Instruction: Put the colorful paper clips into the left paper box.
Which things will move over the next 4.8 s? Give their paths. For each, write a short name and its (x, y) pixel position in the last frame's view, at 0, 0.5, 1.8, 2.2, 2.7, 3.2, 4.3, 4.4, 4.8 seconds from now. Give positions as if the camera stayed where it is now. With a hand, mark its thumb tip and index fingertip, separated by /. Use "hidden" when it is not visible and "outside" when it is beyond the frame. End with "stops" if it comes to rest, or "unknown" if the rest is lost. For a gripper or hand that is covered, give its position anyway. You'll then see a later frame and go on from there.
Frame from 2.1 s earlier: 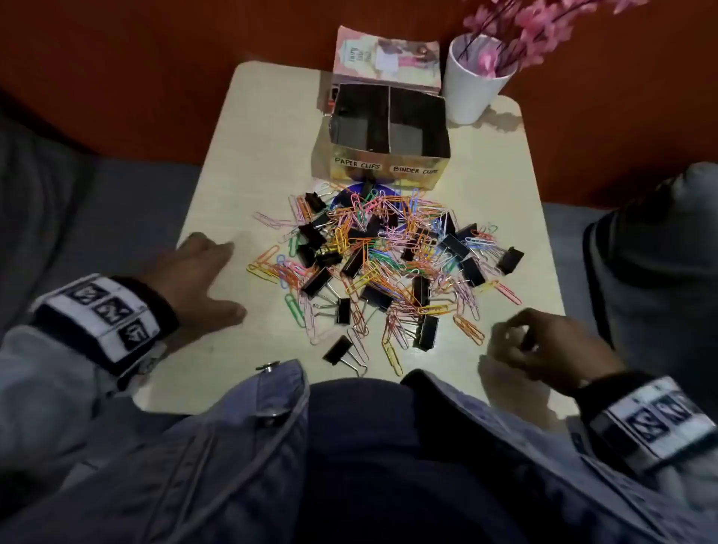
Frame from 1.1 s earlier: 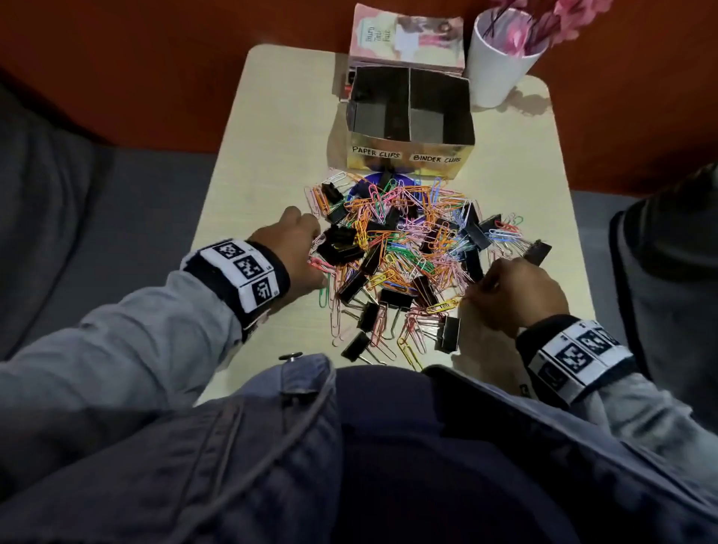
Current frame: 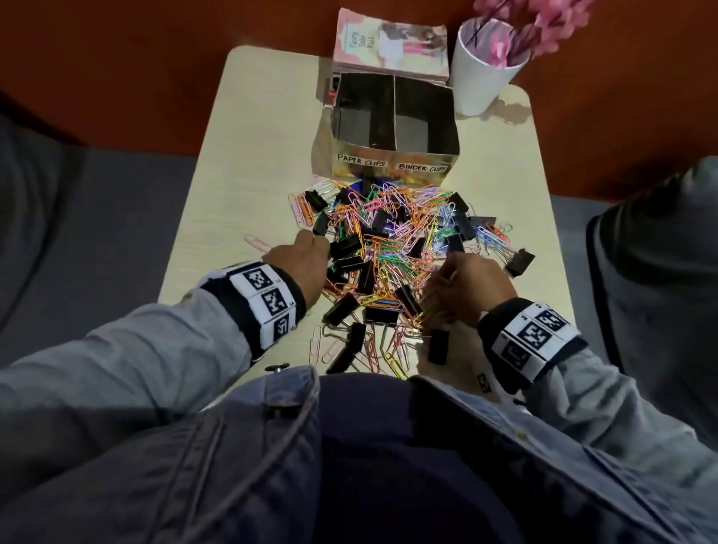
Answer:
bunch of pink paper clips: (431, 280) (431, 105) hidden hidden hidden hidden hidden hidden hidden
small bunch of pastel paper clips: hidden hidden (407, 202) (408, 209) (422, 119) (347, 117) hidden hidden hidden
left hand: (303, 269)/(313, 248) (305, 268)/(312, 258) (377, 135)/(368, 116) (282, 235)/(282, 196) (299, 242)/(319, 212) (297, 249)/(299, 208) (307, 237)/(308, 223) (304, 238)/(305, 225) (312, 168)/(300, 170)
right hand: (439, 284)/(441, 278) (423, 114)/(425, 112) (416, 233)/(405, 193) (419, 218)/(405, 208) (417, 121)/(419, 117) (357, 118)/(345, 112) (360, 242)/(352, 213) (363, 239)/(356, 216) (363, 233)/(364, 211)

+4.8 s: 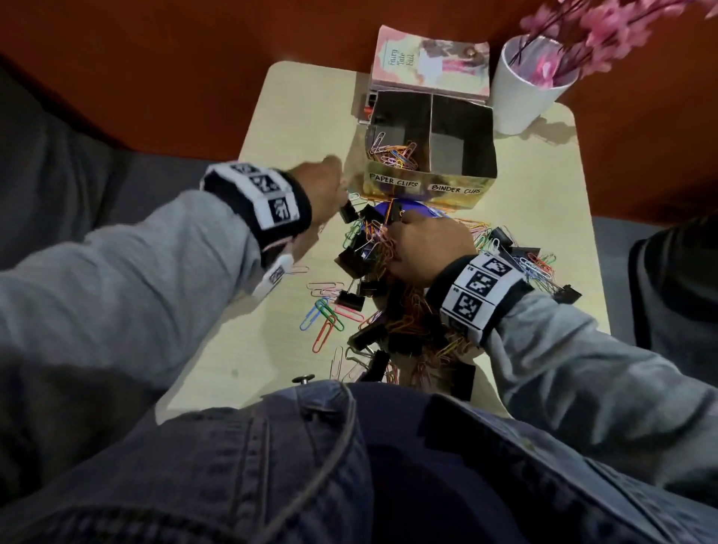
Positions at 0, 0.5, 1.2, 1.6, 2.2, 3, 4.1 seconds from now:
bunch of pink and green paper clips: (385, 238) (381, 244) (411, 119) (392, 146) (391, 150) (391, 150) hidden
bunch of orange and green paper clips: hidden hidden hidden hidden (388, 262) (386, 259) (435, 127)
left hand: (344, 188)/(332, 189) (395, 124)/(392, 118) (334, 308)/(343, 262) (332, 299)/(346, 262) (353, 316)/(370, 267) (350, 308)/(349, 264) (361, 291)/(367, 274)
right hand: (391, 255)/(393, 231) (388, 246)/(382, 233) (426, 116)/(421, 112) (393, 124)/(380, 122) (393, 288)/(378, 241) (398, 253)/(400, 243) (431, 134)/(437, 137)

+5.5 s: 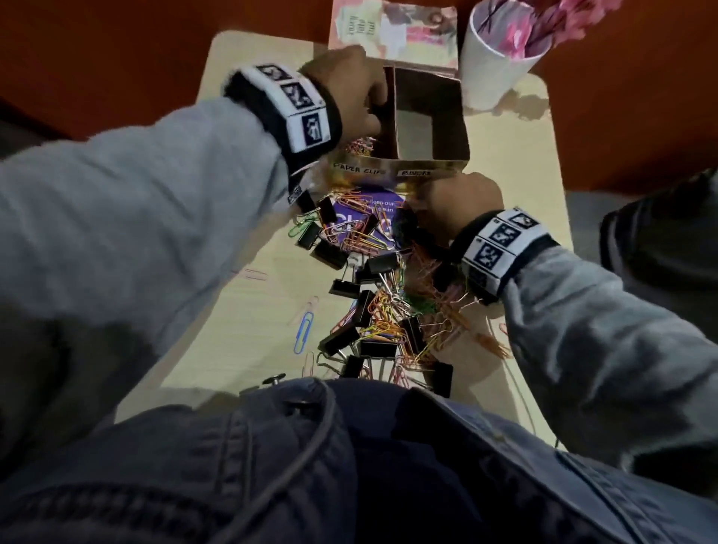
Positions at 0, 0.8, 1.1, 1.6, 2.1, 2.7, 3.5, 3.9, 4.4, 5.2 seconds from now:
bunch of pink and orange paper clips: hidden hidden (332, 211) (303, 123) (373, 136) hidden hidden hidden hidden hidden
small bunch of colorful paper clips: hidden hidden hidden hidden hidden (392, 278) (373, 102) hidden hidden hidden
left hand: (378, 118)/(377, 99) (344, 224)/(347, 216) (329, 213)/(325, 211) (307, 127)/(315, 114) (375, 137)/(380, 112) (340, 272)/(355, 263) (285, 282)/(302, 258) (331, 252)/(324, 185) (282, 214)/(278, 200) (332, 244)/(341, 225)
right hand: (417, 203)/(425, 199) (405, 216)/(410, 208) (384, 105)/(381, 97) (397, 113)/(387, 114) (406, 300)/(395, 268) (419, 276)/(410, 265) (390, 85)/(372, 86) (383, 89)/(368, 93) (423, 239)/(416, 231) (410, 292)/(401, 247)

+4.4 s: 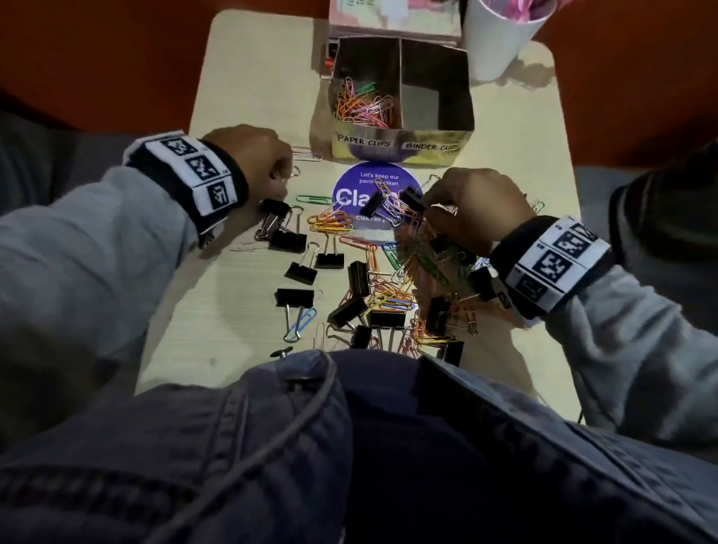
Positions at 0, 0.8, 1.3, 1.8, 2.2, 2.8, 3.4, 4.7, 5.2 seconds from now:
bunch of yellow and orange paper clips: (330, 222) hidden hidden (370, 113) hidden hidden hidden hidden hidden
bunch of multicolored paper clips: hidden hidden (388, 271) (381, 258) (400, 213) hidden hidden hidden hidden
black binder clip: (413, 201) (413, 201) (413, 201) (413, 201) (413, 201) (413, 201) hidden (423, 178) (424, 179)
left hand: (289, 190)/(285, 176) (339, 219)/(348, 200) (340, 188)/(344, 183) (378, 89)/(375, 70) (287, 176)/(289, 161) (284, 265)/(301, 257) (290, 266)/(301, 257) (361, 279)/(340, 210) (356, 260)/(352, 217)
right hand: (429, 209)/(423, 202) (418, 263)/(408, 220) (400, 271)/(378, 242) (407, 258)/(403, 262) (421, 225)/(415, 219) (353, 97)/(345, 96) (388, 227)/(409, 202) (401, 226)/(395, 196) (410, 248)/(413, 238)

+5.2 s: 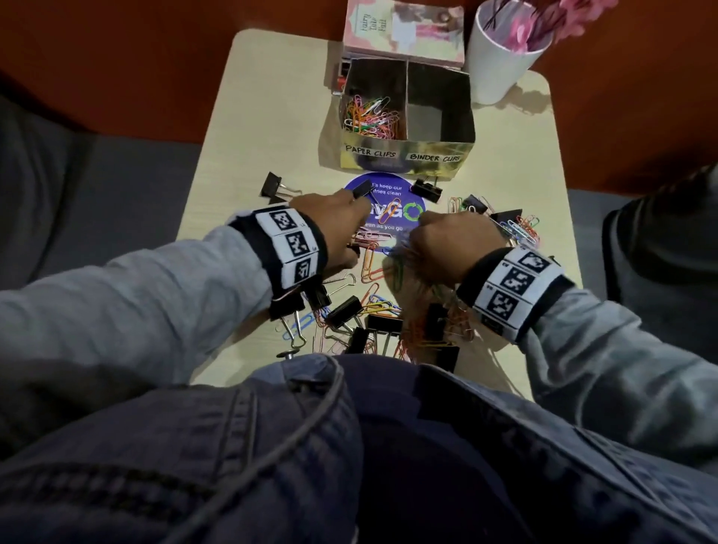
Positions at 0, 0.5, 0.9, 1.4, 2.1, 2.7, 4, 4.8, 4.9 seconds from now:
bunch of pink and blue paper clips: (372, 239) (372, 246) (385, 252) (407, 262) (414, 113) (382, 119) hidden hidden hidden
left hand: (359, 263)/(356, 223) (363, 275)/(357, 221) (376, 280)/(385, 216) (392, 269)/(405, 241) (398, 109)/(396, 97) (378, 125)/(388, 87) (360, 272)/(371, 259) (360, 261)/(374, 221) (353, 292)/(370, 255)
right hand: (411, 254)/(414, 245) (414, 282)/(406, 248) (424, 254)/(431, 245) (445, 260)/(451, 247) (448, 305)/(451, 295) (396, 288)/(405, 255) (418, 273)/(415, 265) (403, 276)/(383, 222) (404, 301)/(366, 236)

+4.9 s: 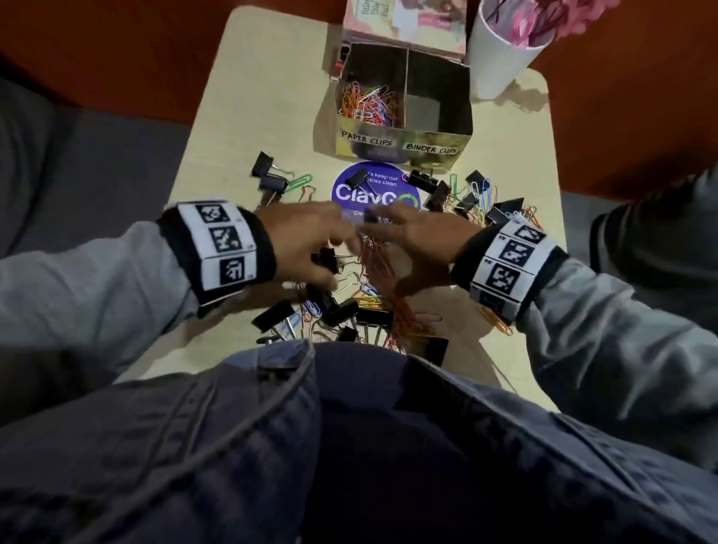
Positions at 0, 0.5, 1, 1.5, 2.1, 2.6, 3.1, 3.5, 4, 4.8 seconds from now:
bunch of orange and yellow paper clips: hidden hidden hidden (379, 239) (390, 237) (375, 40) hidden hidden hidden hidden
green paper clip: (298, 183) (298, 183) (298, 183) (298, 183) (298, 183) hidden hidden hidden (389, 241) hidden
black binder clip: (340, 313) (340, 313) (340, 313) (340, 313) (340, 313) (340, 313) (340, 313) (340, 313) (340, 313) (297, 275)
left hand: (343, 280)/(362, 244) (305, 264)/(331, 252) (306, 259)/(331, 253) (306, 255)/(330, 249) (304, 256)/(325, 253) (314, 193)/(321, 181) (301, 176)/(297, 174) (356, 190)/(355, 193) (351, 294)/(380, 280) (290, 297)/(308, 276)
right hand: (395, 292)/(359, 225) (380, 261)/(362, 247) (394, 276)/(388, 265) (391, 279)/(361, 255) (400, 226)/(392, 222) (393, 32)/(382, 24) (437, 83)/(415, 70) (416, 291)/(394, 268) (477, 348)/(466, 315) (403, 350)/(390, 337)

